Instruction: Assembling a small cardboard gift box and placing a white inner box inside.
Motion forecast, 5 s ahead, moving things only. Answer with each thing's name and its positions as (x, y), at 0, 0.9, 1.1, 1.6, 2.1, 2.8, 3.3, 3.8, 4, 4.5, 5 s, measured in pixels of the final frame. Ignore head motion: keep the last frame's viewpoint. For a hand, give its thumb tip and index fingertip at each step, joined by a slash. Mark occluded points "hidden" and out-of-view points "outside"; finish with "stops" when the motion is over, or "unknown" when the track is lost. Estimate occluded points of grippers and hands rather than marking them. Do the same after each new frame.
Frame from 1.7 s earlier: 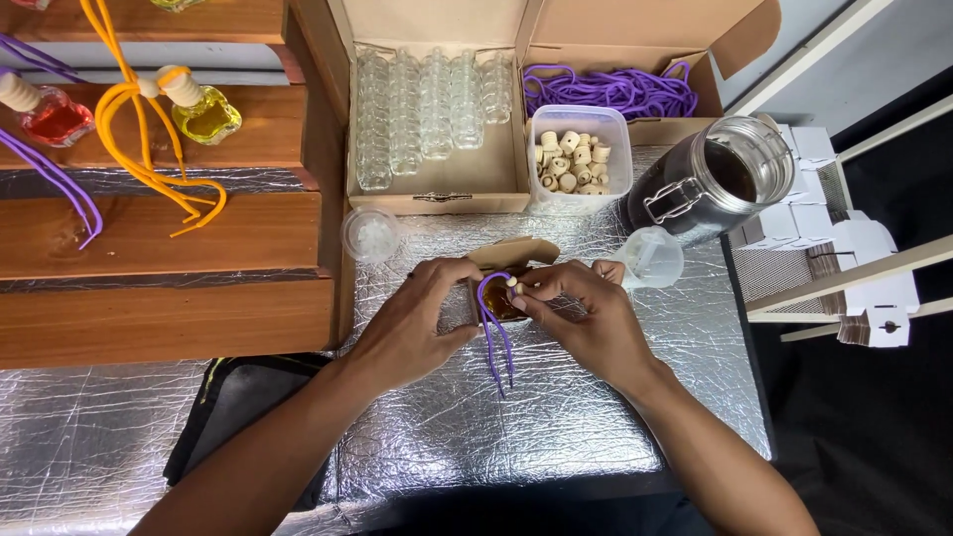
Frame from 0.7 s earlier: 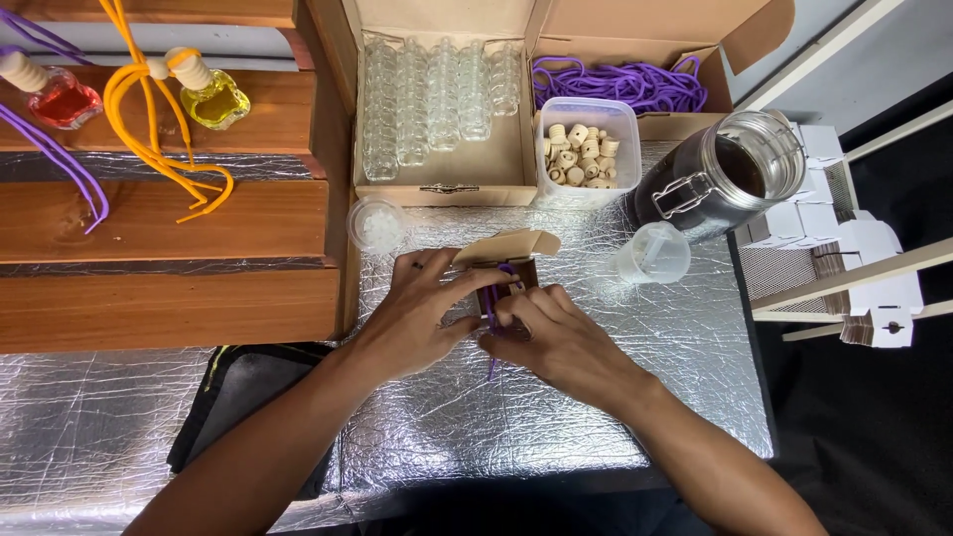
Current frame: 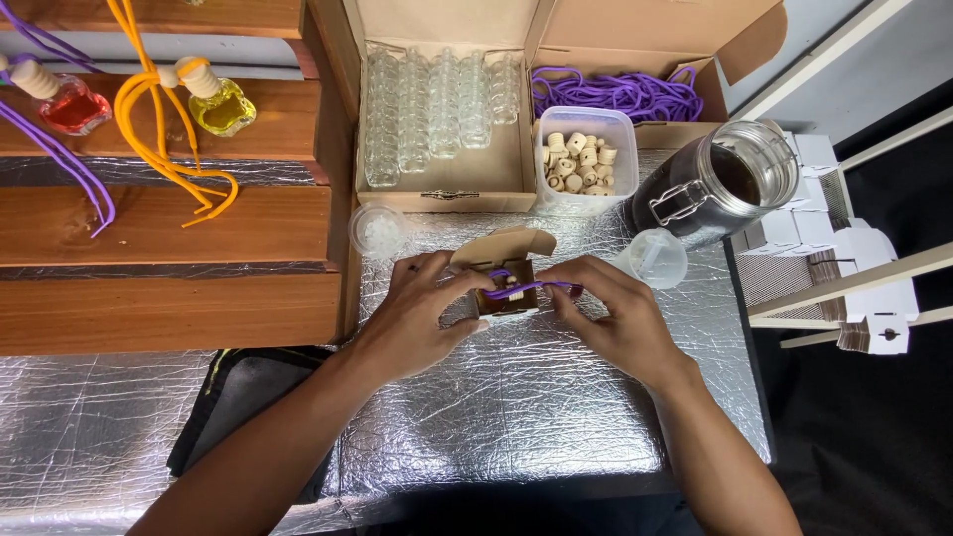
right hand: (548, 291)/(533, 279) (516, 303)/(500, 298) (519, 300)/(505, 293) (517, 308)/(508, 303) (516, 307)/(517, 304) (539, 312)/(518, 298) (538, 313)/(514, 303) (549, 306)/(523, 306) (546, 307)/(520, 302) (531, 310)/(502, 301) (535, 309)/(499, 297)

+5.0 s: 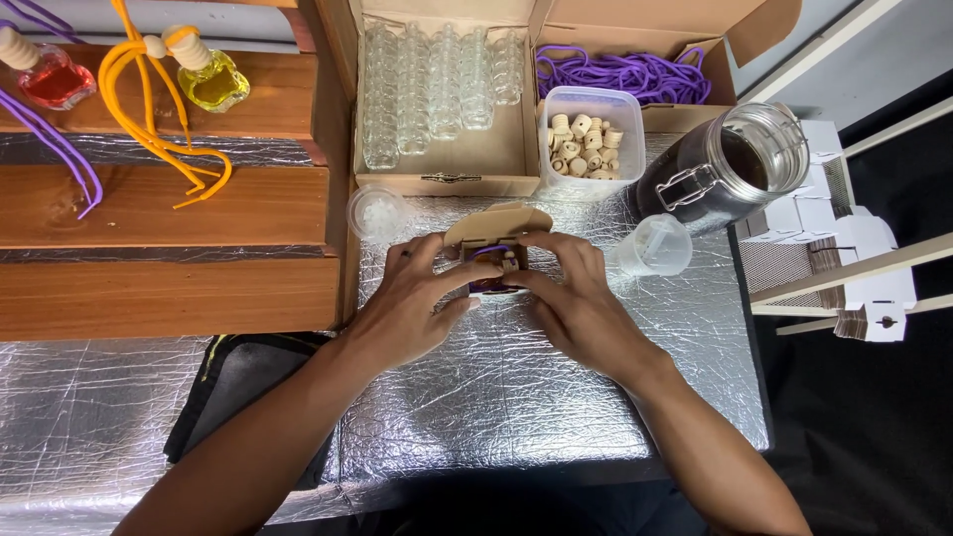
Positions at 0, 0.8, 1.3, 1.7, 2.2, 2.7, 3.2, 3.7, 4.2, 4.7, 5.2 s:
left hand: (466, 301)/(493, 276) (462, 302)/(486, 290) (463, 301)/(462, 286) (466, 294)/(438, 238) (467, 298)/(455, 242) (468, 300)/(460, 258) (465, 303)/(456, 259) (470, 302)/(458, 256) stops
right hand: (538, 296)/(502, 283) (532, 294)/(514, 277) (531, 281)/(545, 256) (530, 278)/(550, 236) (534, 278)/(539, 244) (531, 277)/(525, 258) (536, 280)/(538, 226) (534, 276)/(528, 249) (538, 276)/(523, 260) (518, 289)/(515, 270) (516, 289)/(513, 272)

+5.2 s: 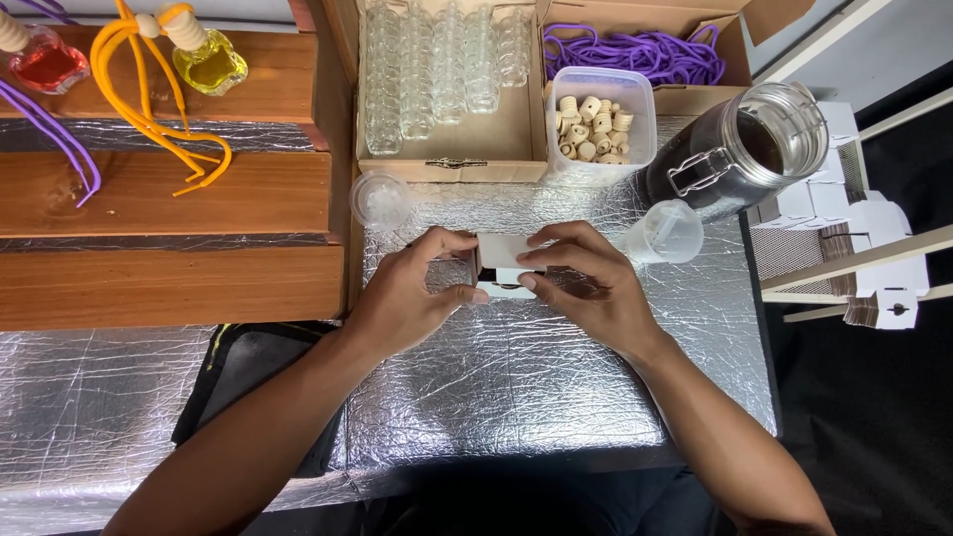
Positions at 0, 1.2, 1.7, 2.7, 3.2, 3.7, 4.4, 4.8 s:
left hand: (475, 298)/(472, 247) (492, 295)/(504, 251) (489, 293)/(501, 254) (489, 301)/(485, 258) (489, 305)/(488, 271) (491, 304)/(489, 273) (495, 308)/(489, 284) (499, 305)/(494, 259)
right hand: (524, 277)/(521, 261) (524, 289)/(515, 253) (525, 291)/(520, 254) (541, 293)/(541, 226) (539, 299)/(539, 234) (533, 302)/(537, 239) (524, 306)/(534, 242) (531, 288)/(535, 221)

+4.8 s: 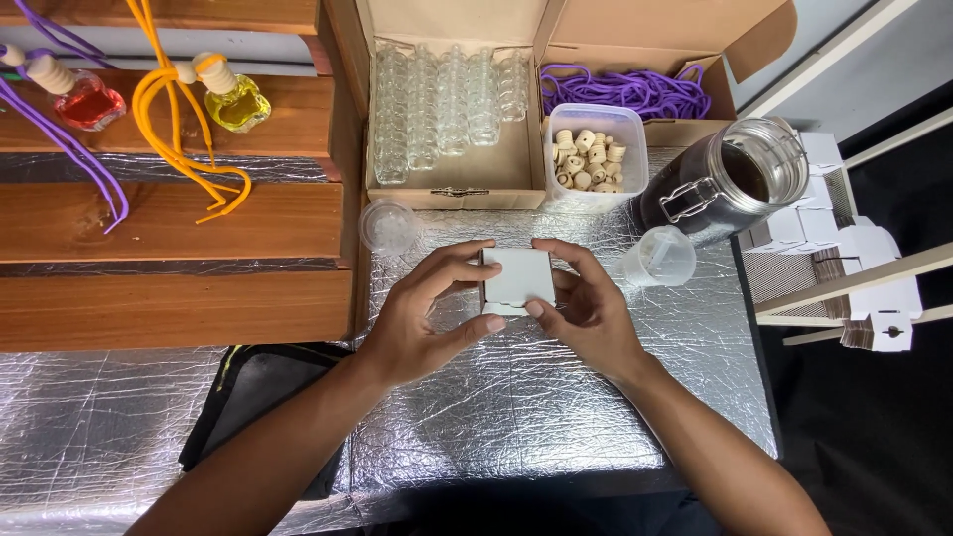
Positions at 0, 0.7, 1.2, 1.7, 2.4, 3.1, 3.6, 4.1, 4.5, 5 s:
small white cardboard box: (517, 281) (510, 281) (515, 281) (517, 290) (517, 294) (516, 292) (519, 296) (520, 293) (520, 294) (512, 300)
left hand: (498, 326)/(493, 282) (486, 312)/(483, 282) (494, 322)/(500, 270) (482, 307)/(485, 273) (483, 318)/(489, 285) (479, 313)/(480, 278) (493, 319)/(501, 280) (488, 328)/(498, 300) (487, 326)/(494, 296) (486, 316)/(490, 280)
right hand: (528, 309)/(531, 246) (527, 308)/(522, 259) (539, 284)/(522, 250) (530, 309)/(531, 258) (547, 310)/(546, 279) (547, 303)/(550, 265) (531, 318)/(534, 282) (534, 317)/(533, 285) (542, 315)/(542, 286) (535, 318)/(538, 279)

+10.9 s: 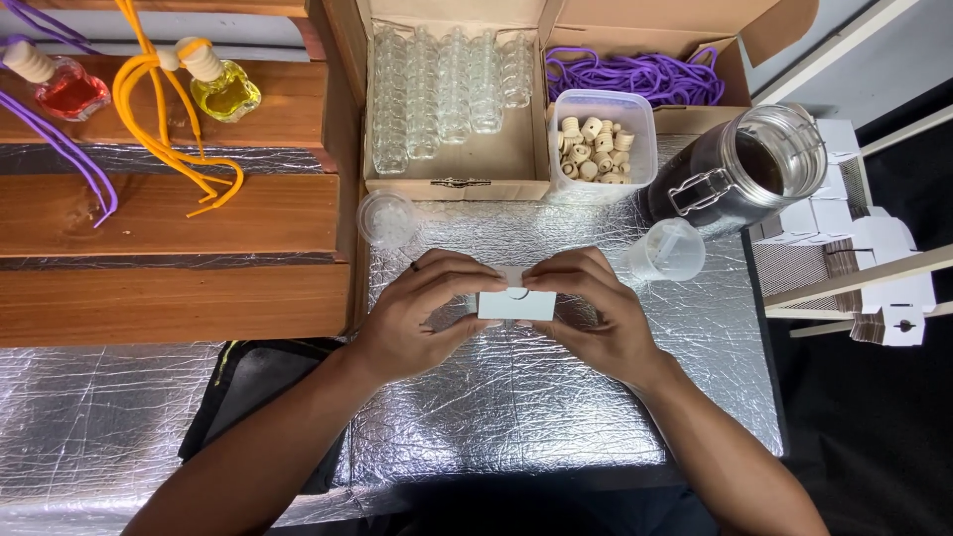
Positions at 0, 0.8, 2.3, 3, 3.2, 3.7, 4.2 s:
small white cardboard box: (517, 298) (505, 258) (515, 257) (513, 275) (515, 274) (511, 277) (511, 299)
left hand: (489, 319)/(500, 286) (480, 281)/(472, 226) (492, 308)/(478, 221) (488, 314)/(481, 241) (490, 314)/(479, 239) (476, 272)/(493, 249) (482, 301)/(493, 287)
right hand: (526, 320)/(524, 286) (571, 274)/(546, 246) (549, 282)/(547, 221) (533, 314)/(542, 242) (536, 312)/(545, 241) (536, 307)/(530, 256) (550, 310)/(538, 292)

